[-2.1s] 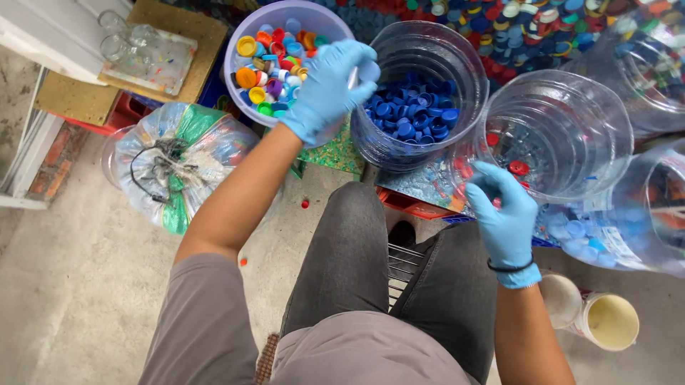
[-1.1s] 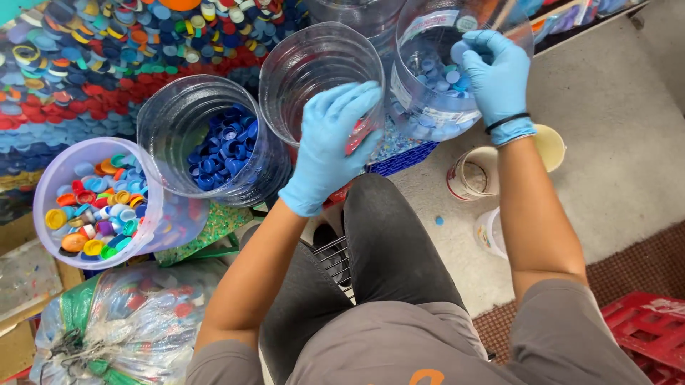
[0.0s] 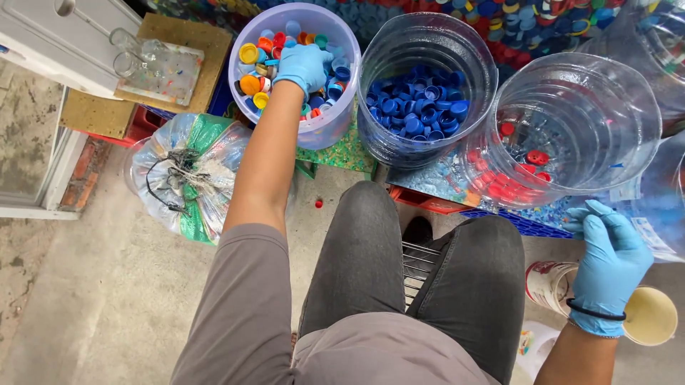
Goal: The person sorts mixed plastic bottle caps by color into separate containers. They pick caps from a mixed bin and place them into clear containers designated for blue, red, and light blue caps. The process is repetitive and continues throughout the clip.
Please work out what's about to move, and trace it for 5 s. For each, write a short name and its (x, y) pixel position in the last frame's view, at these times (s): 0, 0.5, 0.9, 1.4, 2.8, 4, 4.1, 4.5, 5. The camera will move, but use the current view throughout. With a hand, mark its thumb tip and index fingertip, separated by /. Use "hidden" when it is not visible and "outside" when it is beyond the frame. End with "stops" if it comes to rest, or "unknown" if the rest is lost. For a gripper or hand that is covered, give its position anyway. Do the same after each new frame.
turquoise bottle cap: hidden hidden hidden hidden (466, 174) (524, 153) (610, 153) hidden hidden
left hand: (316, 73)/(332, 63) (315, 77)/(324, 65) (308, 59)/(316, 62) (299, 63)/(303, 54) (469, 177)/(469, 161) (485, 168)/(489, 138) (472, 156)/(480, 122) (326, 91)/(327, 83) (295, 70)/(296, 58)
right hand: (589, 217)/(588, 204) (584, 217)/(583, 206) (580, 214)/(577, 204) (406, 143)/(412, 114) outside (520, 153)/(535, 141) (602, 157)/(626, 144) outside (599, 178)/(598, 163)

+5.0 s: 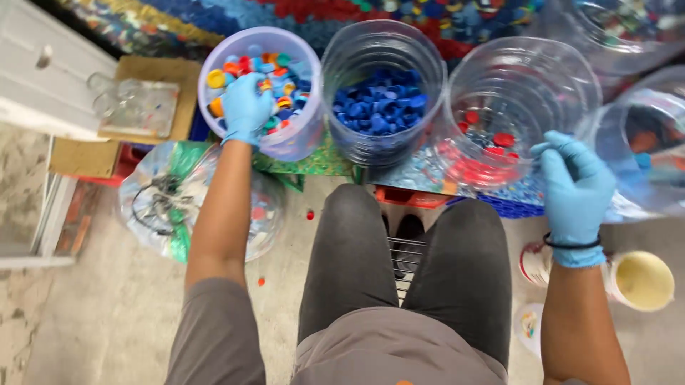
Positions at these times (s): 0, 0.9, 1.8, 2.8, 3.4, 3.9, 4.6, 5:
sky blue bottle cap: hidden hidden hidden (524, 170) (615, 150) (683, 135) hidden hidden
left hand: (266, 91)/(265, 80) (281, 90)/(279, 91) (348, 125)/(341, 123) (521, 174)/(516, 168) (435, 155)/(440, 149) (566, 157)/(576, 131) (277, 107)/(279, 102) (281, 91)/(275, 99)
right hand: (549, 151)/(546, 137) (494, 186)/(490, 173) (351, 132)/(352, 103) (513, 190)/(550, 157) (433, 163)/(442, 141) (680, 139)/outside (569, 130)/(567, 119) (488, 154)/(487, 140)

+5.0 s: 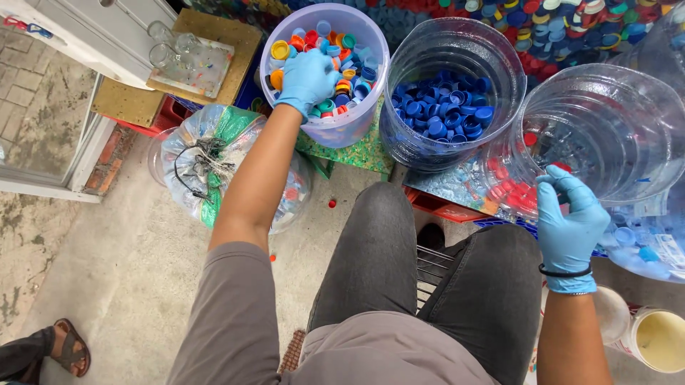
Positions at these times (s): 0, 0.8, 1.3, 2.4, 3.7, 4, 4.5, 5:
pale blue bottle cap: hidden hidden hidden hidden hidden (433, 77) (612, 190) hidden
left hand: (338, 73)/(330, 80) (363, 70)/(367, 56) (349, 72)/(352, 76) (613, 163)/(624, 150) (368, 46)/(360, 53) (440, 78)/(434, 85) (599, 198)/(610, 189) (420, 98)/(427, 89)
right hand: (548, 183)/(551, 167) (553, 205)/(560, 188) (544, 205)/(550, 189) outside (544, 211)/(553, 194) (495, 183)/(522, 157) (594, 188)/(637, 168) outside

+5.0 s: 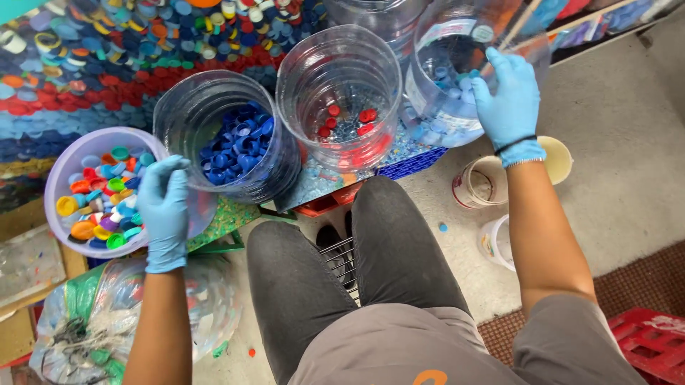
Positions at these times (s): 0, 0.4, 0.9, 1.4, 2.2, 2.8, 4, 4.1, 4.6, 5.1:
pale blue bottle cap: hidden hidden hidden (125, 155) (411, 91) hidden hidden hidden hidden hidden
left hand: (182, 171)/(182, 160) (109, 193)/(109, 178) (143, 154)/(144, 146) (126, 155)/(132, 157) (284, 168)/(291, 155) (101, 198)/(101, 191) (140, 153)/(128, 155) (144, 153)/(128, 155) (140, 152)/(138, 155) (253, 168)/(251, 162)
right hand: (472, 77)/(485, 51) (301, 157)/(292, 141) (238, 203)/(226, 188) (247, 193)/(237, 172) (406, 96)/(407, 76) (401, 134)/(395, 120) (348, 167)/(342, 152) (349, 167)/(343, 152) (343, 171)/(338, 156) (263, 186)/(251, 153)

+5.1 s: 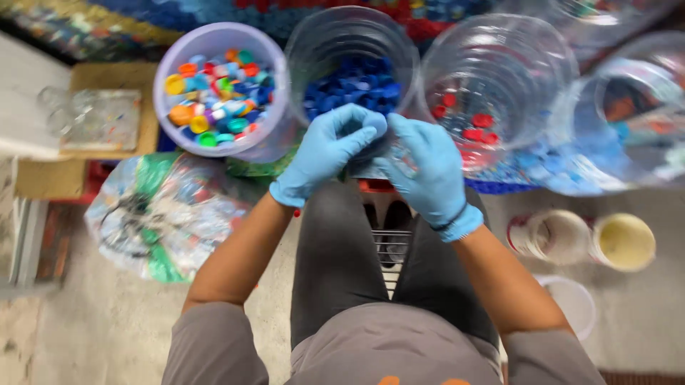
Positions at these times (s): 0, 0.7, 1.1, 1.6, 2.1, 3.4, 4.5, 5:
pale blue bottle cap: (375, 124) (670, 117) hidden hidden hidden hidden hidden hidden
left hand: (374, 132)/(375, 125) (329, 113)/(334, 96) (223, 96)/(225, 80) (264, 69)/(260, 61) (266, 71)/(254, 60) (515, 161)/(521, 133) (246, 82)/(242, 73) (236, 83)/(242, 73)
right hand: (378, 155)/(391, 119) (655, 125)/outside (542, 167)/(554, 149) (464, 177)/(466, 157) (456, 175)/(459, 157) (654, 139)/(672, 116) (419, 150)/(417, 133) (431, 154)/(430, 136)

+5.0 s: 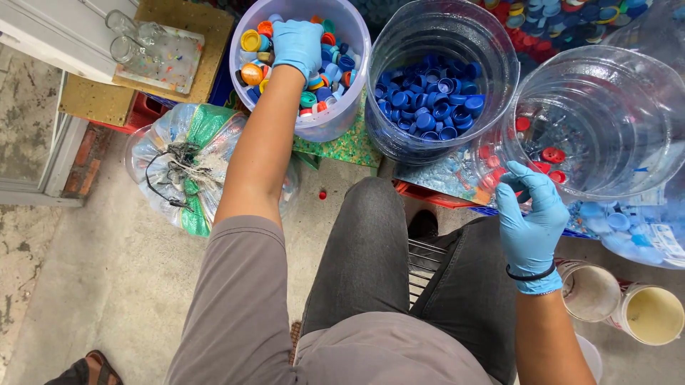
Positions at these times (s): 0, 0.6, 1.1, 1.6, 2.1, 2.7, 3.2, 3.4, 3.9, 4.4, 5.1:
left hand: (307, 51)/(315, 42) (321, 52)/(313, 42) (371, 87)/(369, 67) (565, 182)/(583, 166) (454, 118)/(462, 102) (344, 74)/(331, 74) (338, 74)/(340, 70) (339, 69)/(348, 63) (335, 69)/(335, 69) (337, 73)/(344, 63) (340, 36)/(342, 13)
right hand: (505, 183)/(512, 164) (507, 187)/(515, 169) (459, 169)/(474, 141) (540, 171)/(573, 150) outside (595, 206)/(611, 187) (570, 211)/(586, 193) (570, 212)/(586, 194) (571, 212)/(586, 193) (574, 214)/(588, 196) (557, 209)/(575, 189)

